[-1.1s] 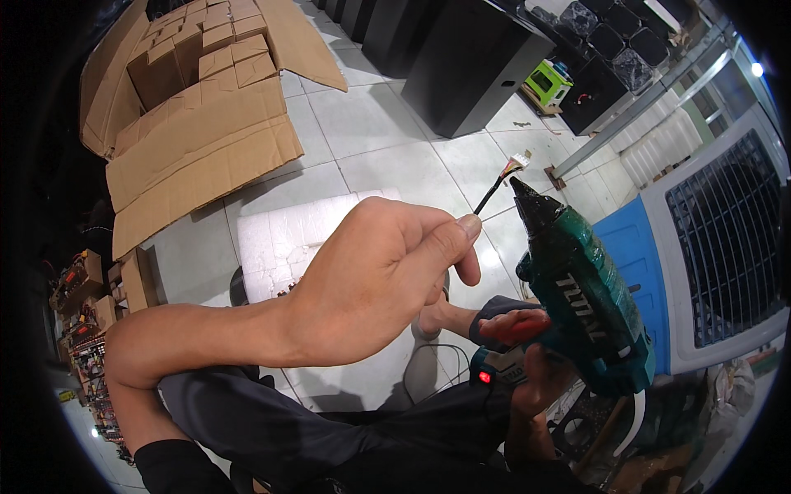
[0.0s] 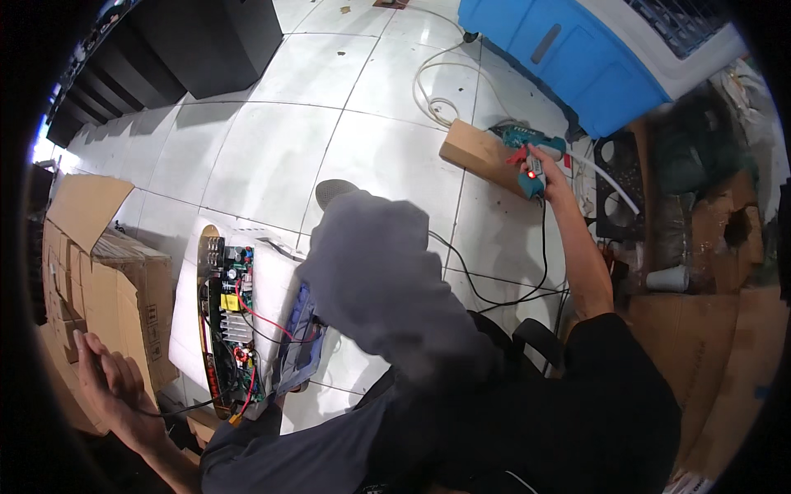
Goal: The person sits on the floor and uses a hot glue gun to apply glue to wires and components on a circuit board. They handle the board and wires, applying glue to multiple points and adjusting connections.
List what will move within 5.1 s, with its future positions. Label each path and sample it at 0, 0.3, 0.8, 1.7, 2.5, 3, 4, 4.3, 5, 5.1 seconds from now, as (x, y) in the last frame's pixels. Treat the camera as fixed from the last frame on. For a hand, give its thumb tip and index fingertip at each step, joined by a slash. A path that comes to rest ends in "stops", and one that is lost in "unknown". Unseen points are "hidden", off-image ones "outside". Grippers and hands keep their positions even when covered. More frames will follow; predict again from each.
teal hot glue gun: (529, 148) (500, 143) (503, 152) hidden hidden hidden hidden hidden hidden hidden
black cable with white connector: (82, 336) (69, 306) (93, 298) (95, 304) (134, 383) (146, 397) (107, 320) stops
left hand: (85, 350)/(89, 324) (76, 328)/(87, 320) (87, 299)/(117, 309) (105, 347)/(139, 360) (136, 412)/(163, 418) (138, 387)/(151, 380) (130, 355)/(112, 341) stops
right hand: (532, 138)/(526, 148) (500, 143)/(494, 157) (504, 143)/(519, 144) (77, 209)/(97, 230) (90, 207)/(110, 228) (87, 198)/(107, 221) (81, 265)/(105, 266) (80, 258)/(106, 264) stops

